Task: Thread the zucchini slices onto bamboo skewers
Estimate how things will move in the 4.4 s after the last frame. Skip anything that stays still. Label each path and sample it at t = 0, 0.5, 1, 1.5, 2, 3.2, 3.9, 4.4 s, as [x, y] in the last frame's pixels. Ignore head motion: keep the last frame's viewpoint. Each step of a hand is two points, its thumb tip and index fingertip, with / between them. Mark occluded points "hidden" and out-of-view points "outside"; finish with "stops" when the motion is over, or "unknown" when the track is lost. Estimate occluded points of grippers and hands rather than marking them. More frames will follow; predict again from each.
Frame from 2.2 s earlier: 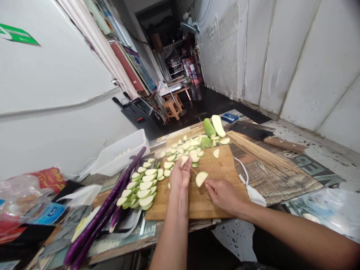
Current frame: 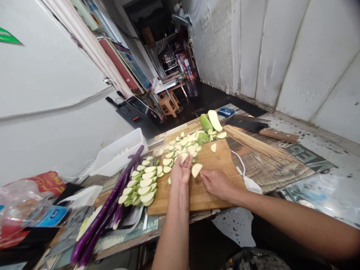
bamboo skewer with zucchini: [196, 170] [194, 166] [192, 163] [192, 162] [196, 160] [190, 168] stops
half-moon zucchini slice: [183, 157] [185, 157] [186, 157] [187, 157] [191, 155] [183, 163] [185, 165] [186, 165]
left hand: [182, 156]/[182, 154] [183, 155]/[184, 154] [185, 155]/[188, 153] [184, 155]/[185, 152] [173, 159]/[165, 166] [172, 151]/[172, 148] [171, 153]/[171, 151] [171, 153]/[171, 152]
right hand: [203, 175]/[203, 183] [201, 172]/[201, 179] [198, 169]/[198, 175] [199, 167]/[198, 174] [200, 166]/[201, 174] [199, 175]/[199, 180] stops

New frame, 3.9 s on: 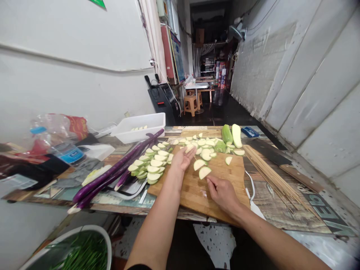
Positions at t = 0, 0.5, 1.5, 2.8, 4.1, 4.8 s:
bamboo skewer with zucchini: [202, 170] [202, 170] [203, 170] [203, 169] [205, 166] [207, 162]
half-moon zucchini slice: [199, 164] [199, 164] [200, 164] [199, 163] [202, 160] [205, 157]
half-moon zucchini slice: [190, 149] [190, 148] [192, 148] [194, 151] [198, 153] [203, 150]
left hand: [187, 148]/[187, 145] [188, 148]/[188, 146] [189, 148]/[190, 146] [192, 147]/[192, 146] [196, 150]/[199, 149] [200, 148]/[204, 149]
right hand: [209, 181]/[206, 186] [209, 180]/[206, 187] [210, 180]/[208, 187] [209, 179]/[207, 186] [210, 177]/[210, 185] [211, 173]/[209, 181]

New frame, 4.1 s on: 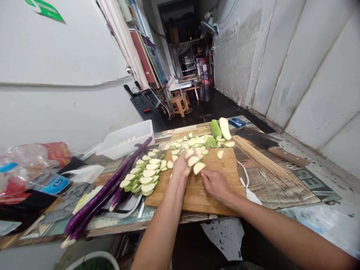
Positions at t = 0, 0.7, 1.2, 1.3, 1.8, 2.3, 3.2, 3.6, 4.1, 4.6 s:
bamboo skewer with zucchini: [197, 166] [199, 161] [199, 162] [199, 161] [198, 163] [199, 159] stops
half-moon zucchini slice: [193, 160] [196, 157] [197, 157] [197, 156] [196, 158] [196, 154] stops
half-moon zucchini slice: [189, 154] [193, 150] [193, 150] [193, 150] [192, 152] [193, 148] stops
left hand: [187, 151]/[189, 150] [190, 149]/[193, 149] [195, 154]/[196, 153] [195, 154]/[196, 153] [194, 155]/[196, 154] [189, 150]/[198, 147] [192, 153]/[198, 147] stops
right hand: [203, 175]/[205, 183] [204, 171]/[204, 179] [204, 171]/[202, 177] [204, 171]/[202, 177] [204, 171]/[202, 176] [204, 169]/[202, 176] stops

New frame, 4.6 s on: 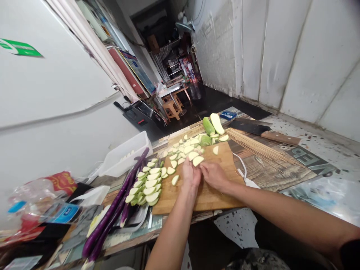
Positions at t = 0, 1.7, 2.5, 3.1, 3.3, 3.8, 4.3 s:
bamboo skewer with zucchini: [196, 159] [195, 160] [197, 159] [193, 163] [192, 163] stops
half-moon zucchini slice: [193, 155] [192, 158] [194, 156] [190, 160] [189, 161] stops
half-moon zucchini slice: [188, 150] [188, 152] [190, 151] [185, 155] [183, 156] stops
left hand: [190, 154]/[194, 148] [174, 157]/[172, 151] unknown

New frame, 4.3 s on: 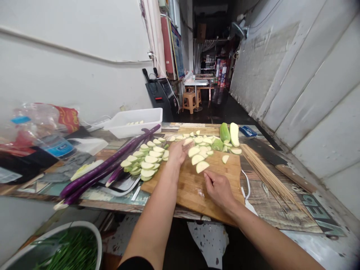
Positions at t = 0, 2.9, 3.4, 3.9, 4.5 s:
bamboo skewer with zucchini: [199, 162] [200, 162] [200, 162] [203, 157] [209, 155]
half-moon zucchini slice: [197, 159] [198, 159] [198, 159] [201, 154] [208, 151]
half-moon zucchini slice: [193, 151] [196, 151] [196, 152] [199, 148] [206, 145]
small zucchini slice: [188, 141] hidden [193, 145] [196, 142] [203, 140]
right hand: [206, 175]/[204, 183] [206, 174]/[205, 182] [206, 175]/[205, 183] [208, 170]/[206, 177] [213, 167]/[208, 171]

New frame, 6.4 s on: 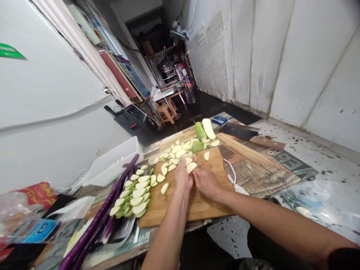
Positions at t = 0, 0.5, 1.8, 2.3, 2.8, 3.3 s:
bamboo skewer with zucchini: [190, 164] [186, 169] [186, 167] [184, 171] stops
half-moon zucchini slice: [188, 160] [183, 167] [184, 165] [181, 170] stops
half-moon zucchini slice: [181, 153] [178, 159] [179, 160] [175, 165] stops
small zucchini slice: [177, 149] [172, 156] [173, 155] [168, 160] stops
left hand: [184, 157]/[187, 156] [175, 156]/[177, 156] [172, 156]/[179, 154] [165, 158]/[169, 154] stops
right hand: [194, 173]/[193, 178] [193, 176]/[194, 182] [194, 175]/[194, 182] [193, 179]/[195, 186] stops

